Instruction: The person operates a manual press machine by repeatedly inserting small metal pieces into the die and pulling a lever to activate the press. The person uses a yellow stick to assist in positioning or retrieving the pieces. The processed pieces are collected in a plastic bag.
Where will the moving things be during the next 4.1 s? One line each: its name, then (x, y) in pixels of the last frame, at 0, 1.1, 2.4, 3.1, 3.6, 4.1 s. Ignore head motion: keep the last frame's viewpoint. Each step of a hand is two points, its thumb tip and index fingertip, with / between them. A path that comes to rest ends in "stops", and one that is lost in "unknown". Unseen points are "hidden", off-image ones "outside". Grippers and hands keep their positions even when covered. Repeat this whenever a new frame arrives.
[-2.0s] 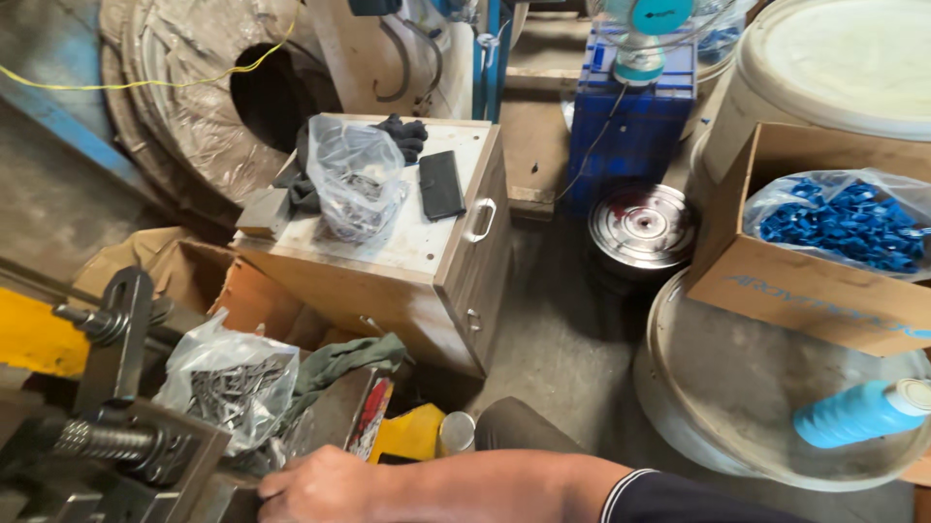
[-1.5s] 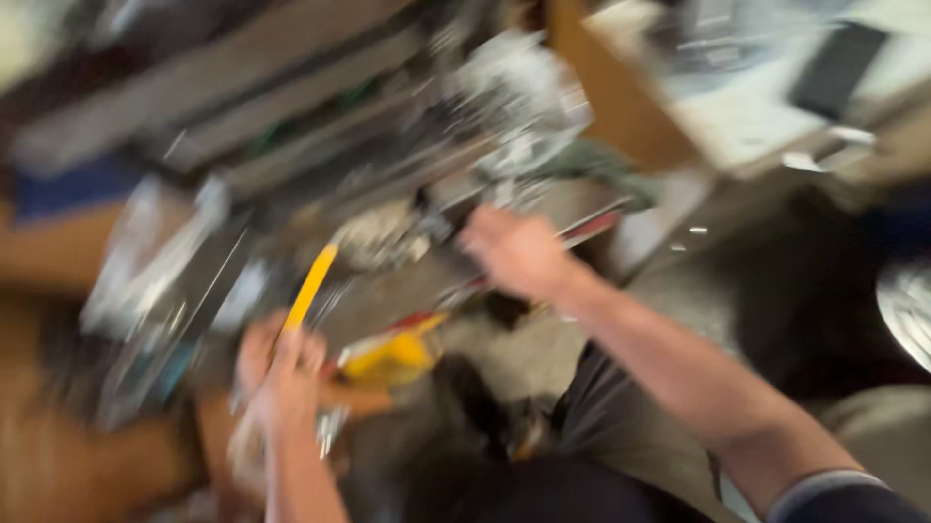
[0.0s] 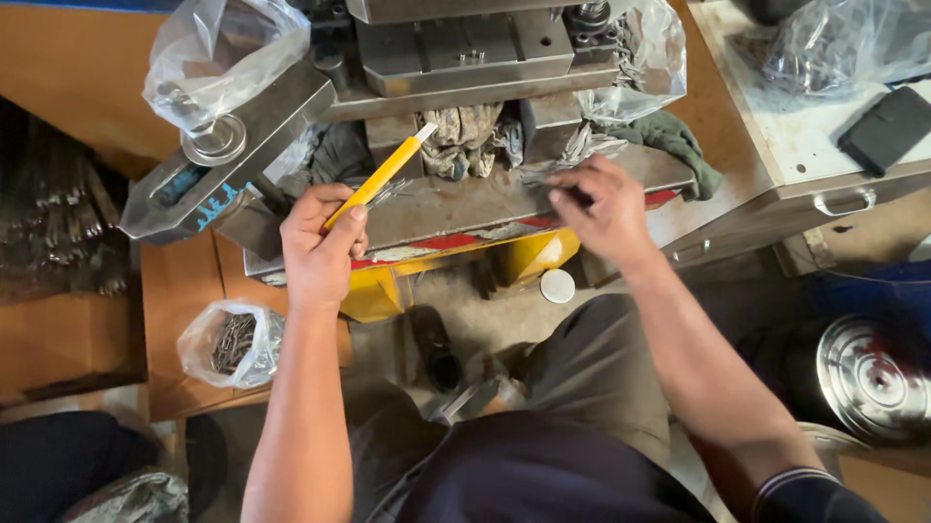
left hand: (358, 209)/(352, 196) (362, 203)/(353, 189) (380, 212)/(377, 199) (377, 214)/(376, 205) stops
right hand: (556, 197)/(556, 181) (541, 214)/(549, 201) (443, 76)/outside (449, 51)/outside (453, 48)/outside (471, 71)/outside

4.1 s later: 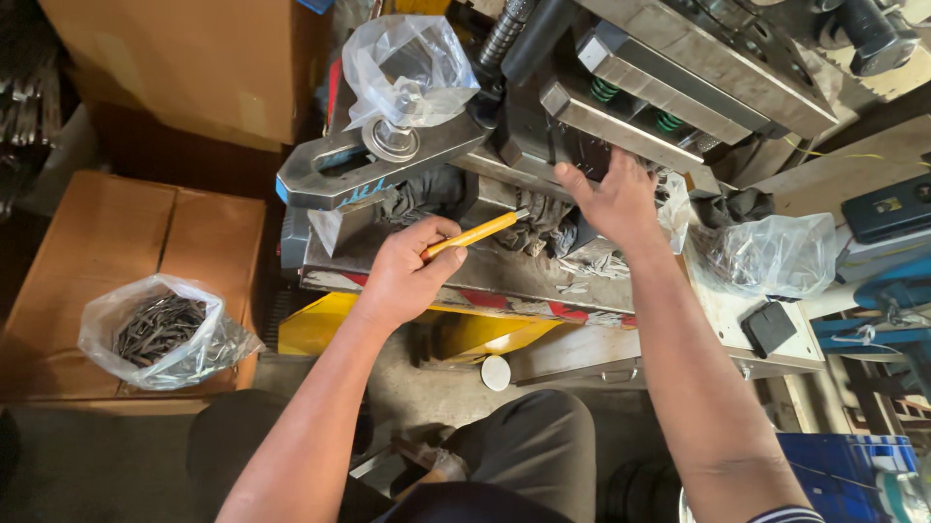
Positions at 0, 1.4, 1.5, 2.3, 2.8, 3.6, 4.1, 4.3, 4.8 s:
yellow stick with metal tip: (474, 234) (473, 239) (474, 235) (476, 234) (543, 204) (570, 186) (476, 239) (475, 238) (471, 232)
left hand: (462, 253)/(461, 246) (446, 242)/(443, 236) (446, 243)/(443, 236) (437, 240)/(437, 237) (502, 227)/(503, 221) (536, 202)/(534, 193) (435, 244)/(435, 238) stops
right hand: (561, 173)/(617, 129) (570, 271)/(566, 270) (569, 273)/(566, 275) (569, 273)/(565, 286) (578, 277)/(575, 294) (580, 280)/(574, 283) (591, 217)/(631, 160) (583, 205)/(622, 159) (668, 203)/(669, 202)

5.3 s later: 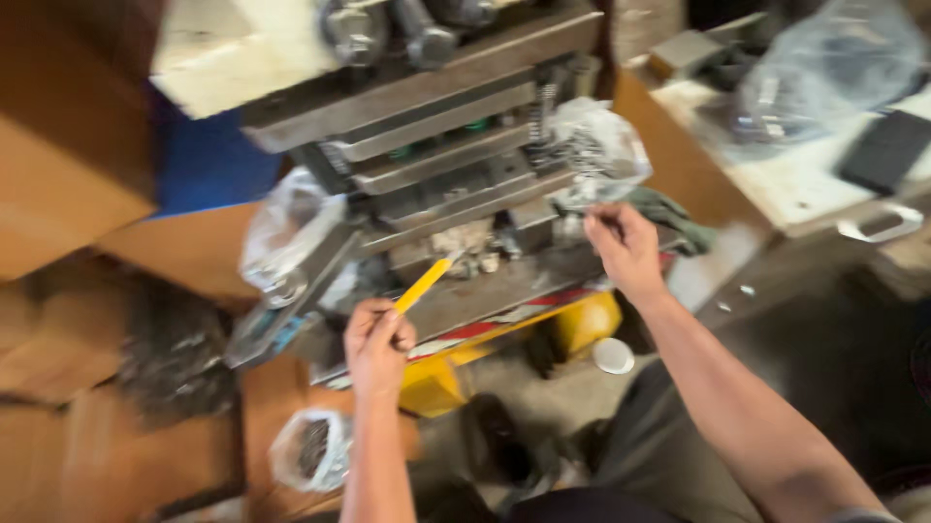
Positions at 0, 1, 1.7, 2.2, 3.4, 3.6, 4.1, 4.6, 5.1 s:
yellow stick with metal tip: (422, 285) (437, 200) (414, 294) (420, 296) (418, 290) (420, 289) (417, 290) (411, 298) (411, 299)
left hand: (390, 315)/(386, 309) (419, 216)/(417, 214) (385, 317)/(383, 311) (388, 325)/(387, 319) (396, 315)/(394, 310) stops
right hand: (591, 224)/(591, 217) (579, 249)/(582, 241) (531, 264)/(531, 230) (455, 229)/(463, 174) (501, 201)/(495, 201) (503, 193)/(500, 191) (486, 212)/(483, 175) (463, 193)/(476, 147) (450, 192)/(486, 145)

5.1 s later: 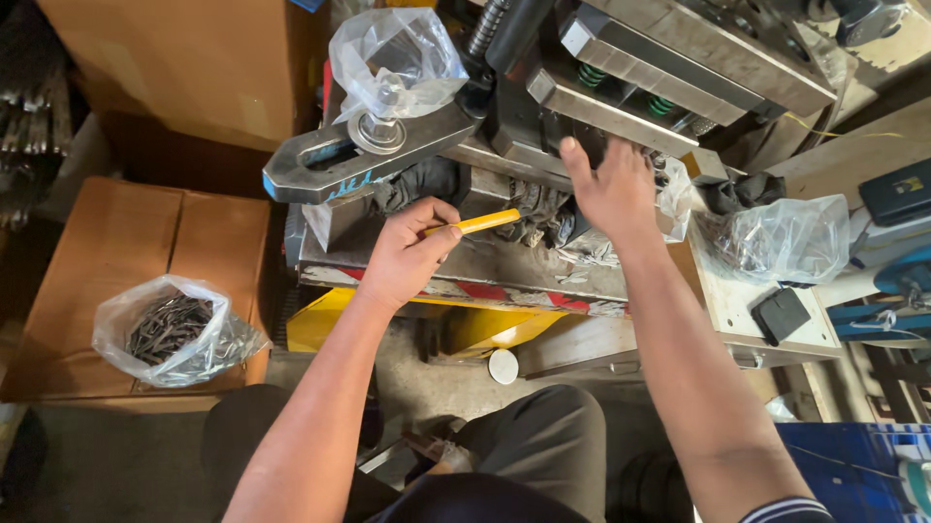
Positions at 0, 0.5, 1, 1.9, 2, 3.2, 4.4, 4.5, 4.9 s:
left hand: (458, 233)/(458, 230) (454, 228)/(453, 226) (447, 219)/(446, 214) (432, 222)/(434, 213) (432, 225)/(433, 215) (459, 229)/(460, 225) stops
right hand: (567, 147)/(611, 128) (556, 137)/(595, 104) (596, 210)/(604, 192) (586, 274)/(592, 266) (590, 271)/(598, 264) (563, 141)/(595, 115) (566, 128)/(601, 100) (570, 132)/(604, 107) (555, 151)/(608, 107)

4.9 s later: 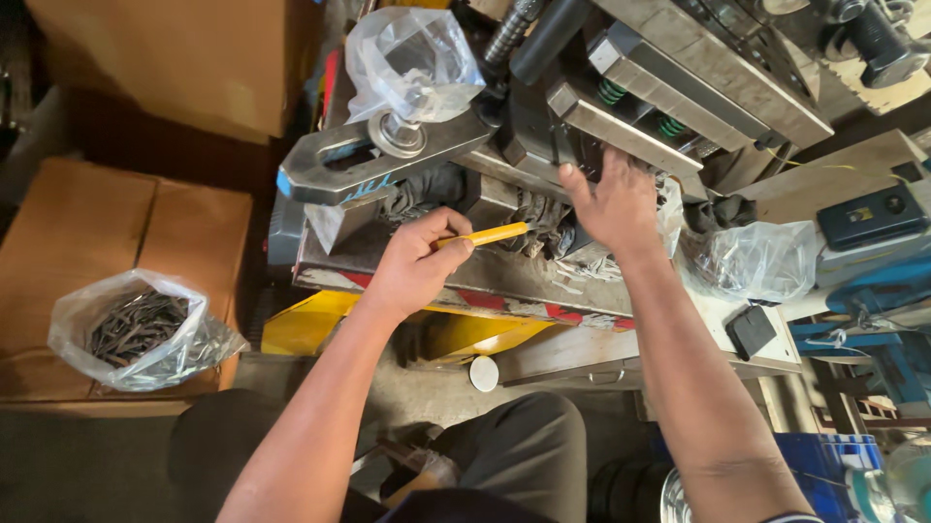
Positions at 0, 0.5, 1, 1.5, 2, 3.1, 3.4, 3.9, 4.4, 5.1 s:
yellow stick with metal tip: (487, 235) (487, 241) (485, 234) (483, 224) (503, 142) (433, 221) (438, 218) (509, 156) (513, 151) (496, 158)
left hand: (470, 246)/(469, 245) (468, 245)/(467, 244) (463, 245)/(464, 242) (448, 236)/(450, 233) (481, 149)/(480, 145) (394, 238)/(395, 234) (400, 235)/(402, 234) (477, 176)/(478, 175) (485, 159)/(486, 152) (467, 181)/(463, 179)
right hand: (560, 171)/(612, 132) (554, 193)/(622, 147) (564, 186)/(616, 140) (534, 208)/(576, 142) (512, 196)/(539, 123) (520, 170)/(525, 160) (492, 105)/(491, 71) (509, 199)/(557, 142) (517, 189)/(559, 157) (521, 191)/(540, 141)

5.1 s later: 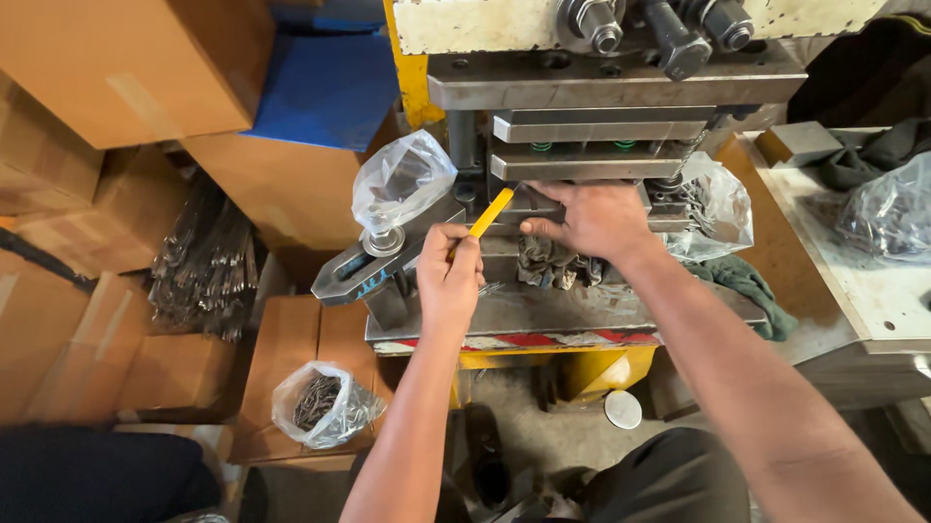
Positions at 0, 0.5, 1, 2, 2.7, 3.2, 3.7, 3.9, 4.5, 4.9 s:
yellow stick with metal tip: (490, 214) (477, 271) (483, 274) (484, 273) (488, 273) (485, 273) (478, 262) stops
left hand: (471, 241)/(468, 240) (447, 296)/(445, 293) (455, 295)/(452, 293) (459, 295)/(456, 294) (459, 297)/(458, 296) (455, 297)/(454, 293) (452, 290)/(449, 282) stops
right hand: (523, 232)/(535, 181) (519, 230)/(523, 190) (514, 232)/(512, 191) (516, 220)/(520, 202) (522, 217)/(543, 152) (525, 225)/(545, 154) (541, 246)/(543, 227) (533, 306)/(532, 297) (553, 301)/(550, 291) (521, 327)/(533, 300)

